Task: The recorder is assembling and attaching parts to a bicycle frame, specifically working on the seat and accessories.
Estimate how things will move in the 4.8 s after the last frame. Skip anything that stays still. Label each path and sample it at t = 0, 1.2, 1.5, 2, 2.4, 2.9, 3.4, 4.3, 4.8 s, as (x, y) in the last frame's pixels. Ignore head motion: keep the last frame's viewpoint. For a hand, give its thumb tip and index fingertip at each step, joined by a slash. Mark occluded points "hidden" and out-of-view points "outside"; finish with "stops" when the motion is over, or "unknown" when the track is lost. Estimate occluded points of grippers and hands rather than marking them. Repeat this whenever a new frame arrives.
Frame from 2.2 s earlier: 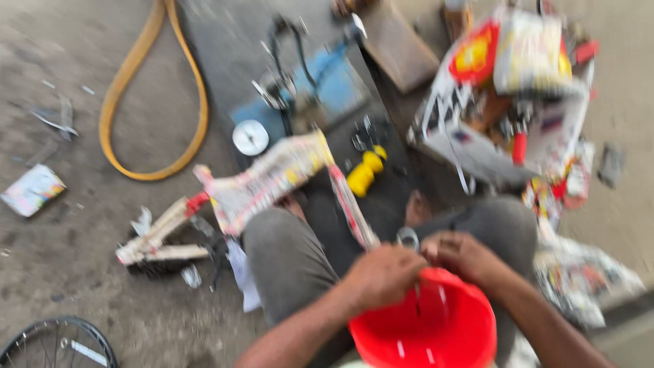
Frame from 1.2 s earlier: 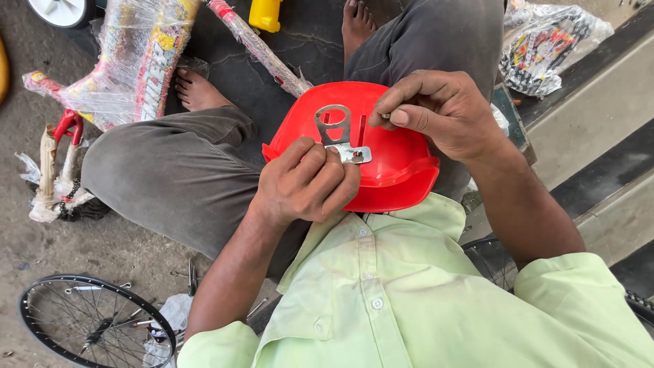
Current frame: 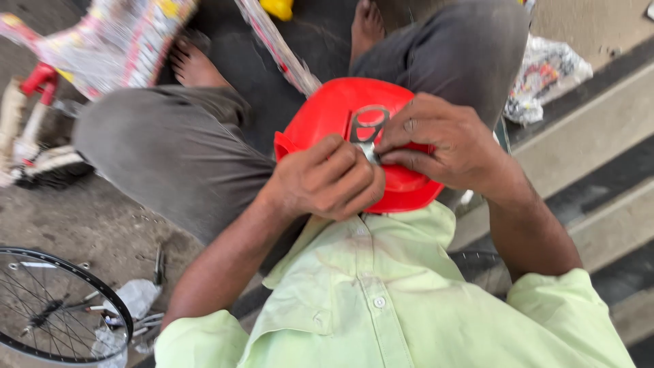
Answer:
red plastic basket: (358, 145) (378, 180) (375, 179) (370, 180) (366, 176) (364, 184) stops
metal bracket with ring: (368, 131) (363, 138) (362, 135) (375, 122) (372, 120) (359, 134) stops
left hand: (366, 163)/(368, 162) (368, 172)/(370, 175) (367, 173)/(368, 175) (366, 170)/(372, 167) (366, 173)/(371, 173) (364, 177)/(363, 179) (362, 173)/(356, 176) (364, 167)/(356, 173) (368, 169)/(361, 172)
right hand: (389, 160)/(384, 144) (378, 167)/(386, 150) (373, 162)/(387, 152) (382, 143)/(400, 132) (388, 148)/(394, 138) (381, 163)/(377, 154) (374, 162)/(375, 154) (377, 158)/(371, 152) (373, 163)/(377, 152)

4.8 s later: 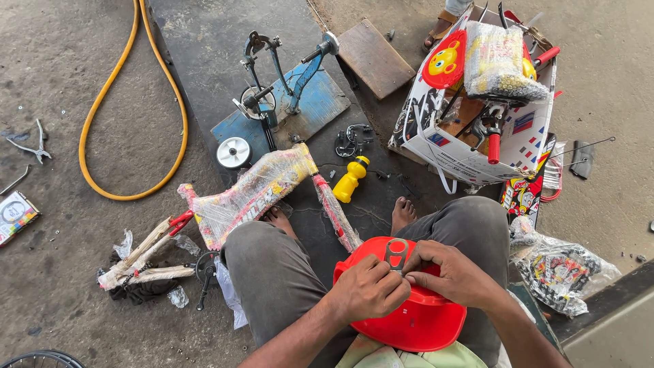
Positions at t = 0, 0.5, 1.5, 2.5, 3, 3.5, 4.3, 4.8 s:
red plastic basket: (402, 295) (401, 295) (400, 294) (398, 291) (397, 293) (397, 293) (410, 308) (401, 300)
left hand: (404, 286)/(398, 287) (402, 284)/(397, 285) (402, 284)/(395, 286) (402, 283)/(395, 283) (401, 282)/(396, 280) (398, 280)/(398, 276) (389, 284)/(395, 276) (396, 288)/(396, 282)
right hand: (408, 280)/(411, 274) (405, 279)/(408, 273) (403, 277)/(417, 272) (410, 272)/(409, 271) (405, 272)/(408, 265) (406, 269)/(413, 264) (399, 280)/(399, 273) (415, 257)/(407, 255)

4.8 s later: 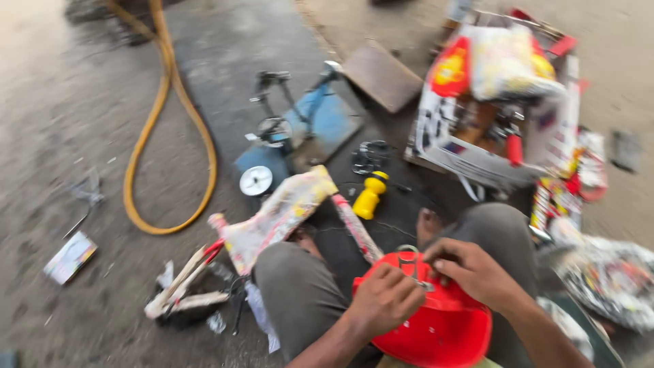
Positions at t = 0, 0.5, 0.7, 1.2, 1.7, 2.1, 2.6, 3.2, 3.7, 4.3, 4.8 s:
red plastic basket: (424, 312) (419, 302) (422, 304) (418, 308) (415, 313) (413, 313) (413, 312) (413, 312) (411, 311) (408, 310) (406, 317)
metal bracket with ring: (409, 261) (401, 254) (404, 256) (400, 252) (399, 247) stops
left hand: (417, 300)/(415, 294) (410, 293)/(412, 285) (411, 294)/(413, 285) (409, 289)/(408, 283) (410, 284)/(411, 273) (406, 286)/(407, 273) (408, 283)/(411, 272) (410, 285)/(411, 270) (403, 283)/(408, 265) (398, 281)/(409, 258) (404, 284)/(414, 265)
right hand: (434, 265)/(426, 263) (424, 269)/(424, 267) (422, 276)/(423, 271) (417, 272)/(421, 271) (415, 271)/(415, 272) (413, 269)/(413, 272) (413, 270)/(412, 273) (412, 269)/(412, 273) (411, 266)/(411, 271) (411, 261)/(411, 265) (414, 268)/(414, 267)

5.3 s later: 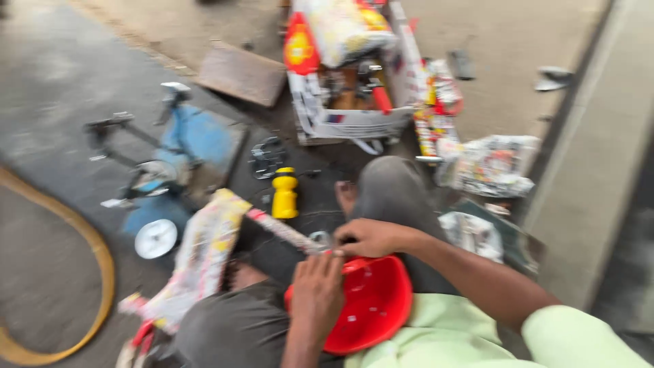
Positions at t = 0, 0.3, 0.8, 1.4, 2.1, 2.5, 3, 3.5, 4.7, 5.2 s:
right hand: (341, 252)/(343, 252) (359, 238)/(344, 237) (349, 235)/(338, 236) (348, 252)/(339, 252) (344, 262)/(339, 259) (345, 262)/(341, 260) (342, 261)/(338, 258) (341, 263)/(335, 262) (335, 263)/(338, 259) (335, 262)/(343, 256)

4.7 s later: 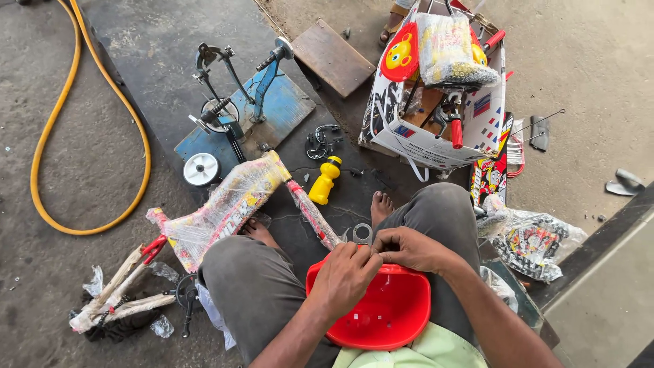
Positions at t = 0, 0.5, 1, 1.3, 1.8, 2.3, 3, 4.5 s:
red plastic basket: (370, 302) (367, 298) (370, 299) (369, 298) (372, 302) (369, 296) (369, 300) (370, 271)
left hand: (366, 272)/(375, 261) (362, 269)/(375, 260) (364, 270)/(378, 258) (365, 271)/(375, 259) (367, 275)/(381, 259) (369, 269)/(372, 262) (367, 271)/(375, 257) (363, 263)/(355, 262)

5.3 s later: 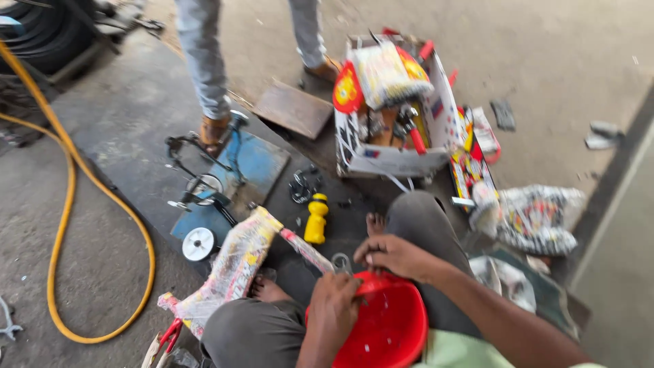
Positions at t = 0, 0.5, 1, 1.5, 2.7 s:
metal bracket with ring: (340, 264) (346, 267) (333, 262) (328, 258) (328, 266)
left hand: (360, 301)/(360, 285) (344, 292)/(346, 281) (350, 294)/(351, 278) (346, 294)/(351, 274) (342, 293)/(344, 281)
right hand: (367, 262)/(358, 263) (361, 321)/(360, 318) (357, 285)/(349, 281) (359, 271)/(347, 274) (455, 225)/(421, 217)

